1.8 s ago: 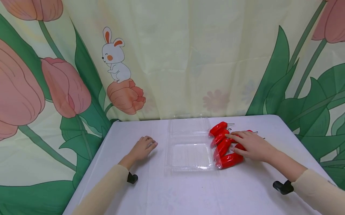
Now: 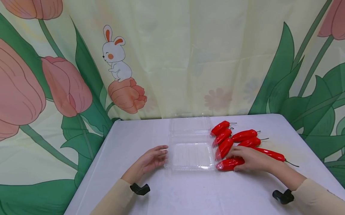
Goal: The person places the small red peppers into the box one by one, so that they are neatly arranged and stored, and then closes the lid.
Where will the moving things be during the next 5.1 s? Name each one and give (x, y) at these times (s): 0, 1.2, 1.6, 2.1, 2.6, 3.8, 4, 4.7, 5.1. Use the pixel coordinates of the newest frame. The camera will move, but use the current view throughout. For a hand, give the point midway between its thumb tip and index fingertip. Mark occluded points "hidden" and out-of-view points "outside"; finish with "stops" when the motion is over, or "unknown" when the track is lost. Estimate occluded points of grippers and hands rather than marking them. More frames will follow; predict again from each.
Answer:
small red pepper: (230, 164) (237, 156) (237, 154) (234, 151) (228, 152) (209, 151) (205, 152) (192, 155) (189, 157)
right hand: (232, 166) (240, 159) (240, 156) (237, 153) (231, 152) (212, 151) (209, 152) (196, 155) (193, 157)

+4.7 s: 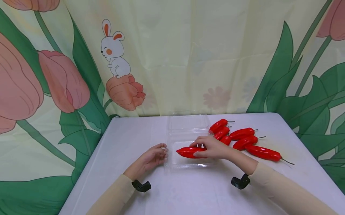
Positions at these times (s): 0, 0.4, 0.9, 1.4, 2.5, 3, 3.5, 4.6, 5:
small red pepper: (191, 152) (188, 154) (185, 159) stops
right hand: (195, 153) (192, 155) (188, 158) (187, 160) (195, 154) (203, 152) (210, 150) (225, 142) (227, 143)

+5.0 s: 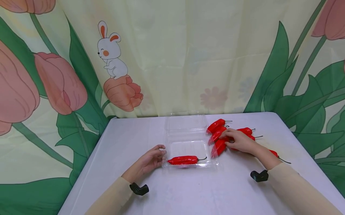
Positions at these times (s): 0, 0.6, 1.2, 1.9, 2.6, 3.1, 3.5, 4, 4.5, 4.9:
small red pepper: (219, 147) (218, 147) (220, 144) (225, 141) (227, 136) (228, 136) (230, 136) (229, 137) (224, 139) (219, 140)
right hand: (224, 143) (224, 144) (227, 144) (232, 141) (235, 138) (238, 136) (239, 134) (240, 132) (235, 135) (230, 136)

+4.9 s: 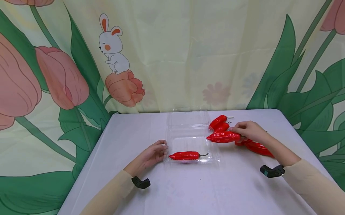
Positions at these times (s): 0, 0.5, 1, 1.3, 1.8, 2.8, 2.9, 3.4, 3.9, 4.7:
small red pepper: (224, 137) (215, 136) (209, 137) (205, 138) (199, 141) (192, 144) (191, 144) (186, 146) stops
right hand: (233, 133) (225, 132) (219, 132) (213, 133) (207, 134) (198, 138) (198, 138) (193, 142) stops

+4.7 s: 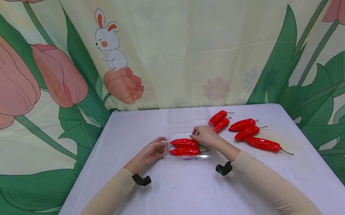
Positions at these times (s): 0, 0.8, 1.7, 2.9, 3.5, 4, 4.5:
right hand: (193, 138) (197, 133) (204, 126) (225, 122) (227, 124) (225, 124) (229, 121)

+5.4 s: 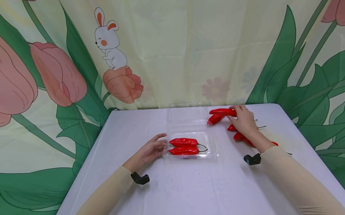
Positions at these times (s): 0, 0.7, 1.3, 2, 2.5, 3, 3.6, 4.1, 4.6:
small red pepper: (223, 112) (212, 116) (207, 122) (200, 126) (196, 128) (191, 131) (184, 133) stops
right hand: (232, 114) (220, 117) (215, 121) (211, 124) (207, 126) (201, 128) (196, 131) (199, 129) (202, 127)

